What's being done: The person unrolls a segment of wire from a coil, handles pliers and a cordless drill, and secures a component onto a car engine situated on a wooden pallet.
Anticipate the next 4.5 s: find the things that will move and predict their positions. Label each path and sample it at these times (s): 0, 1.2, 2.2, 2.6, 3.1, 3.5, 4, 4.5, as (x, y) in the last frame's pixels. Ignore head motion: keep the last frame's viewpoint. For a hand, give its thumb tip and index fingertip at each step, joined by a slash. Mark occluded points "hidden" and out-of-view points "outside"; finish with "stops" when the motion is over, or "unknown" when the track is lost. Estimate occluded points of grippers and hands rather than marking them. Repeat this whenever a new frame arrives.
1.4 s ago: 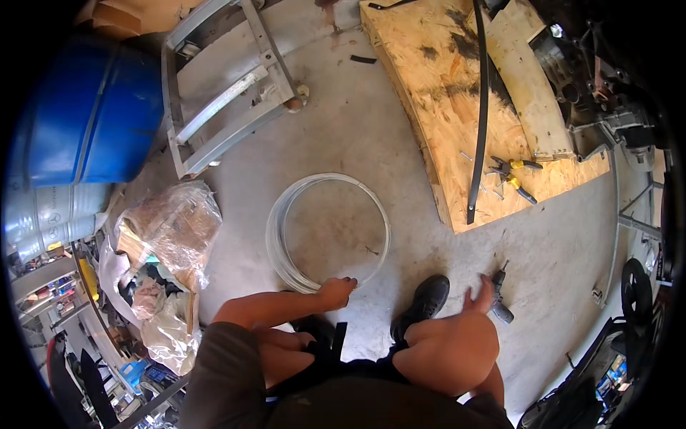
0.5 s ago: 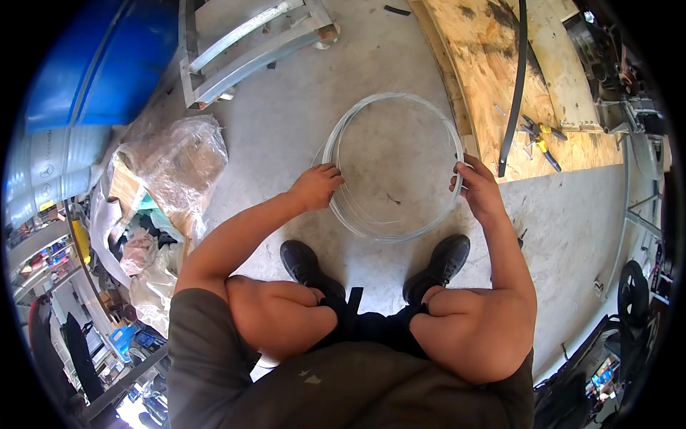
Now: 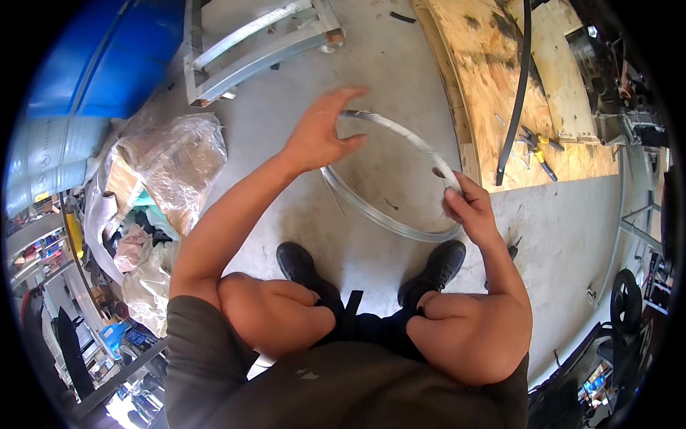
coil of silver wire: (390, 176) (357, 174) (366, 171) (365, 171) (366, 168) (367, 169) (373, 173) (380, 181)
left hand: (365, 126)/(363, 97) (339, 248)/(332, 239) (359, 245)/(350, 236) (366, 245)/(357, 235) (354, 241)/(344, 231) (354, 244)/(345, 234) (345, 237)/(340, 229) (320, 207)/(316, 186)
right hand: (448, 190)/(437, 173) (413, 213)/(409, 202) (422, 239)/(415, 232) (402, 239)/(396, 233) (451, 241)/(449, 236) (433, 246)/(420, 236) (417, 246)/(403, 239) (433, 256)/(425, 249)

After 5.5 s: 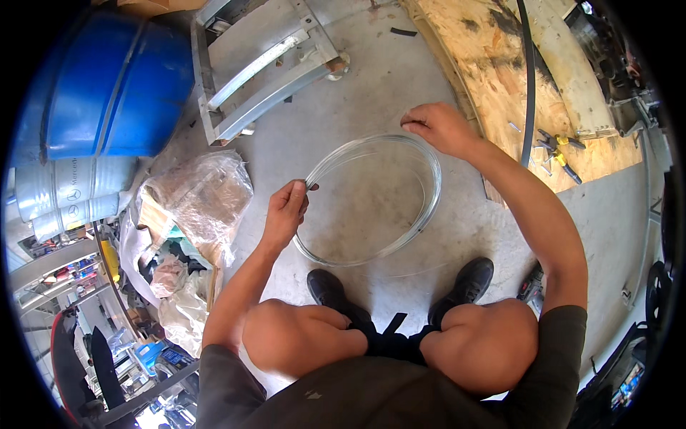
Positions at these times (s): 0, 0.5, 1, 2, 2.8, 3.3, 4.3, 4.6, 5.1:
coil of silver wire: (367, 199) (371, 198) (375, 197) (395, 202) (393, 218) (374, 224) (354, 185) (360, 190) (360, 181)
length of silver wire: hidden hidden hidden hidden hidden (487, 207) (458, 217) (471, 207) (446, 199)
left hand: (302, 183)/(314, 191) (320, 184)/(320, 173) (321, 185)/(322, 171) (352, 170)/(360, 165) (336, 185)/(341, 190) (300, 205)/(300, 198) (282, 184)/(292, 195) (289, 193)/(299, 205) (288, 201)/(307, 207)
right hand: (407, 129)/(406, 121) (444, 155)/(443, 146) (441, 157)/(439, 152) (398, 169)/(396, 165) (427, 188)/(431, 177) (535, 215)/(539, 221) (529, 232)/(522, 242) (542, 226)/(536, 236) (429, 260)/(425, 252)

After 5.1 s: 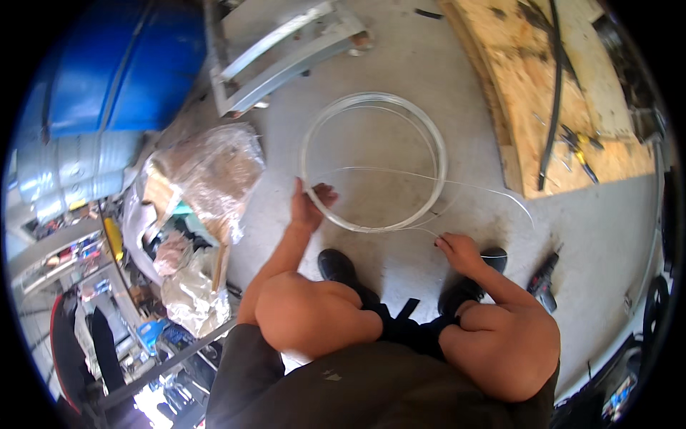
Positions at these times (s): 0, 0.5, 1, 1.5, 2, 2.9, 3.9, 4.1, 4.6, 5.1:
coil of silver wire: (373, 162) (342, 175) (351, 181) (297, 197) (318, 197) (323, 195) (310, 193) (309, 194) (321, 181) (321, 181)
length of silver wire: (461, 184) (448, 185) (499, 186) (572, 227) (567, 221) (597, 246) (599, 245) (609, 228) hidden (648, 204)
left hand: (297, 180)/(318, 187) (278, 196)/(293, 203) (285, 159)/(291, 167) (302, 146)/(294, 139) (347, 151)/(334, 147) (362, 163)/(359, 157) (347, 174)/(350, 169) (349, 166)/(351, 162) (541, 107)/(551, 68) (551, 216)/(550, 213)
right hand: (443, 246)/(438, 237) (507, 284)/(509, 274) (597, 266)/(599, 249) (626, 308)/(628, 306) (635, 315)/(632, 294) unknown

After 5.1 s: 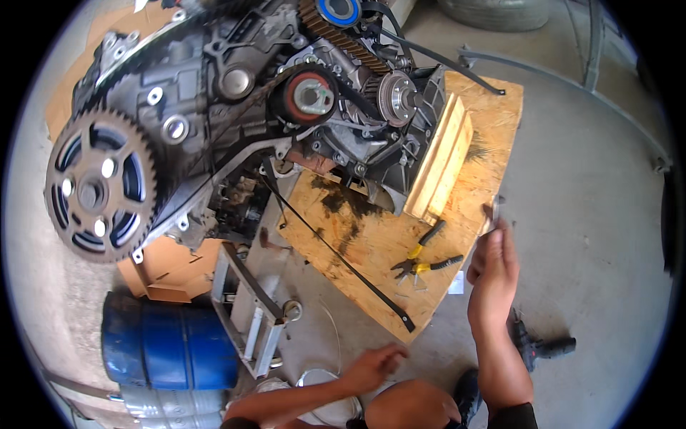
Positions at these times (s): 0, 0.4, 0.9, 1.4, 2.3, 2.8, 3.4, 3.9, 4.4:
length of silver wire: (488, 220) (356, 207) (374, 200) (393, 193) (420, 275) (438, 279) (391, 207) (403, 222) (301, 129)
left hand: (397, 358)/(401, 354) (407, 348)/(412, 347) (426, 356)/(428, 353) (426, 363)/(429, 359) (293, 178)/(286, 155) (300, 163)/(301, 137) (320, 272)/(320, 261) (302, 264)/(303, 258) (236, 266)/(235, 252)
right hand: (487, 233)/(479, 216) (396, 227)/(380, 195) (400, 236)/(382, 199) (408, 237)/(393, 204) (333, 149)/(330, 140) (442, 314)/(429, 323) (386, 228)/(384, 250) (356, 252)/(355, 280) (369, 184)/(364, 203)

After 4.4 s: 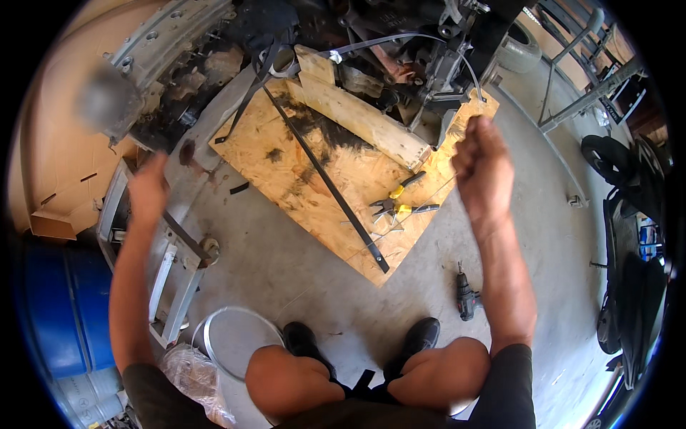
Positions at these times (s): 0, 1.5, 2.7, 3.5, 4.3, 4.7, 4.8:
length of silver wire: (439, 41) (433, 131) (415, 148) (414, 156) (405, 153) (420, 155) (419, 150)
left hand: (164, 177)/(170, 156) (422, 144)/(408, 124) (410, 167)/(409, 194) (365, 279)/(363, 281) (358, 287)/(364, 289) stops
right hand: (491, 119)/(481, 129) (383, 238)/(379, 251) (387, 230)/(378, 244) (382, 245)/(381, 250) (382, 244)/(383, 244) (393, 244)/(393, 239) (391, 250)/(395, 242)

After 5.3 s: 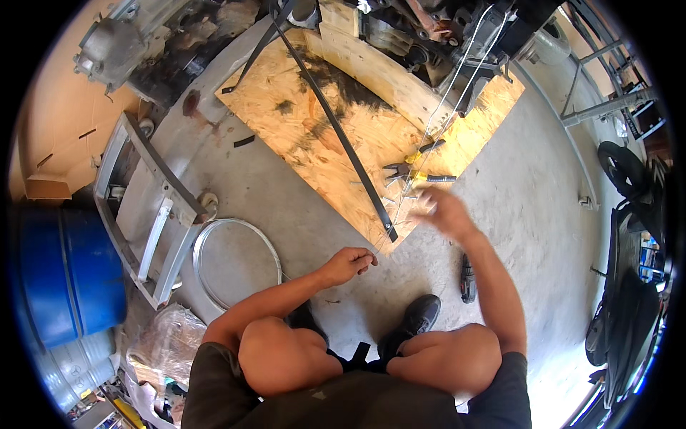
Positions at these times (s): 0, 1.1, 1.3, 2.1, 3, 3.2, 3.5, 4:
yellow and black pliers: (415, 169) (474, 244) (415, 272) (392, 278) (377, 269) stops
length of silver wire: (442, 116) (437, 134) (442, 134) (460, 123) (454, 123) (454, 123) (449, 121) (445, 117)
left hand: (372, 261)/(376, 265) (364, 261)/(369, 263) (365, 263)/(368, 263) (361, 256)/(363, 256) (360, 262)/(362, 262) (359, 262)/(360, 263) stops
right hand: (420, 213)/(423, 190) (485, 280)/(469, 238) (427, 302)/(412, 287) (405, 301)/(407, 297) (386, 285)/(394, 278) (386, 284)/(393, 279) (381, 283)/(395, 280) (378, 287)/(390, 289)

